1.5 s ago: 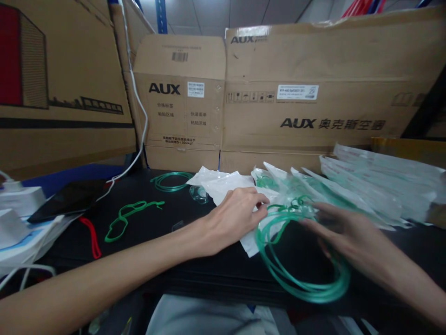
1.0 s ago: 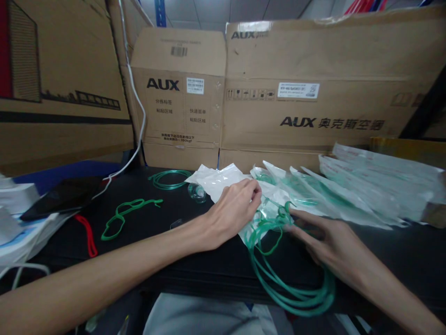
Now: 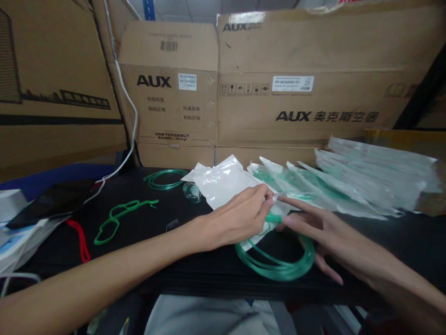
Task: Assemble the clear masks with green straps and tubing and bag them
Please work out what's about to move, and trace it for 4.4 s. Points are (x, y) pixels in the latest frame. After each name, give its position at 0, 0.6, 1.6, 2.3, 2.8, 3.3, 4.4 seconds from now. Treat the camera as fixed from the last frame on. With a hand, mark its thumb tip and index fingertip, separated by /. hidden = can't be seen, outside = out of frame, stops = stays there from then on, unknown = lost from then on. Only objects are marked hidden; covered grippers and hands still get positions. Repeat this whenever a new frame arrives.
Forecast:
clear mask with green strap and coiled tubing: (273, 237) (263, 212) (259, 199) (246, 199) (241, 201) (298, 141) (308, 172)
white and clear packaging bag: (236, 194) (267, 188) (256, 188) (250, 204) (242, 200) (300, 144) (310, 174)
left hand: (274, 202)/(277, 203) (279, 208)/(276, 209) (296, 214)/(293, 214) (279, 254)/(286, 229) (273, 244)/(287, 236) (271, 184)/(271, 174) (308, 199)/(310, 189)
right hand: (281, 220)/(273, 203) (284, 221)/(275, 210) (287, 209)/(285, 212) (311, 244)/(300, 230) (276, 216)/(258, 205) (326, 135)/(317, 137) (323, 194)/(325, 196)

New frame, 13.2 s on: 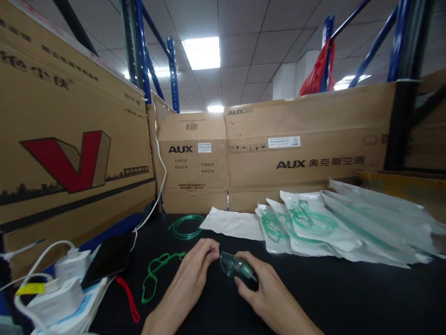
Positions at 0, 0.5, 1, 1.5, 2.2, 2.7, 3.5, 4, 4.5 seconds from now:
clear mask: (237, 268) (242, 267) (243, 273) (244, 273) (245, 275) (254, 288) stops
small metal nose clip: hidden (225, 260) (226, 264) (227, 259) (228, 253) (247, 277) (248, 284) (252, 291) (253, 289)
left hand: (214, 252)/(219, 259) (228, 263)/(234, 250) (229, 266)/(238, 246) (230, 265)/(239, 249) (233, 256)/(233, 263) (244, 271)/(245, 281) (246, 279)/(242, 286) stops
right hand: (239, 275)/(232, 262) (245, 273)/(237, 261) (245, 280)/(236, 270) (245, 279)/(233, 262) (241, 283)/(233, 257) (251, 272)/(247, 277) (250, 275)/(249, 280) (252, 281)/(248, 281) (250, 278)/(247, 276)

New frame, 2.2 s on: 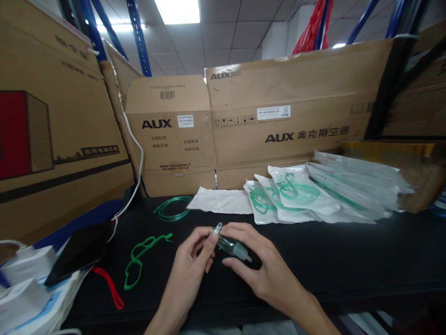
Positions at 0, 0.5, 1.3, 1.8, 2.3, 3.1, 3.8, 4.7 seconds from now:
clear mask: (233, 248) (243, 259) (244, 259) (245, 259) (245, 258) (244, 256) (247, 258) (250, 265)
small metal nose clip: (217, 229) (236, 248) (237, 254) (241, 259) (242, 257) (245, 257) (249, 259) hidden
left hand: (220, 234)/(221, 240) (233, 248)/(233, 256) (234, 254)/(231, 261) (233, 254)/(229, 263) (232, 254)/(230, 261) (232, 254)/(229, 262) (236, 255)/(234, 261) (244, 273)/(237, 274)
right hand: (229, 259)/(221, 235) (239, 248)/(236, 252) (239, 250)/(238, 255) (240, 255)/(237, 256) (239, 253)/(236, 251) (241, 258)/(236, 258) (243, 261)/(239, 257) (246, 276)/(245, 273)

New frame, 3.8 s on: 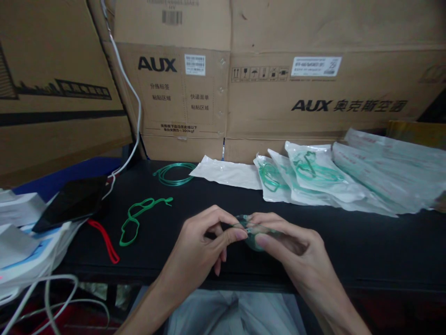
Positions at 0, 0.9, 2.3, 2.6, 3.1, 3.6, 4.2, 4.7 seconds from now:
clear mask: (251, 232) (259, 245) (256, 269) (257, 242) (248, 229) (250, 226) (255, 229) (253, 230)
small metal nose clip: (248, 231) hidden hidden hidden (238, 223) (239, 221) (244, 221) (244, 222)
left hand: (246, 230)/(241, 236) (255, 252)/(245, 251) (263, 281)/(255, 280) (255, 257)/(251, 255) (241, 234)/(244, 239) (212, 213)/(217, 212) (169, 200)/(173, 204) (192, 201)/(194, 199)
right hand: (254, 239)/(251, 234) (260, 258)/(257, 253) (260, 288)/(265, 291) (255, 248)/(254, 231) (242, 237)/(237, 214) (244, 230)/(240, 213) (250, 230)/(239, 219) (249, 232)/(240, 222)

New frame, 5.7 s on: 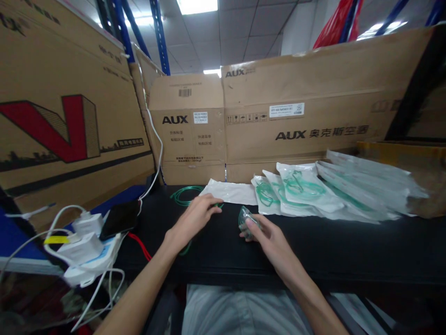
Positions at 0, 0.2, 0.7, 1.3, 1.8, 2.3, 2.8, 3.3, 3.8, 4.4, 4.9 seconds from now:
clear mask: (247, 222) (247, 223) (248, 221) (249, 222) (253, 222) (256, 220) (254, 220) (252, 221) (254, 224) (254, 227) (254, 230)
small metal nose clip: (246, 213) (246, 214) (249, 213) (248, 213) (253, 211) (257, 209) (256, 210) (252, 210) hidden hidden hidden
green elastic strap: (202, 223) (211, 207) (222, 212) (227, 222) (234, 224) (230, 218) (231, 223) (235, 218) (242, 219) (241, 222) (241, 224)
left hand: (221, 210)/(226, 205) (215, 187)/(217, 188) (225, 209)/(227, 209) (233, 216)/(232, 218) (243, 220)/(242, 219) (243, 216)/(244, 217) (244, 221)/(248, 224) (244, 222)/(247, 212) (254, 226)/(257, 217) (254, 229)/(258, 221) (254, 230)/(256, 222)
right hand: (247, 220)/(242, 222) (247, 220)/(241, 222) (249, 218)/(243, 221) (247, 219)/(244, 220) (255, 217)/(249, 218) (258, 215)/(251, 216) (256, 215)/(251, 216) (256, 216)/(248, 224) (257, 216)/(263, 213) (253, 223)/(253, 225) (255, 222)/(257, 227)

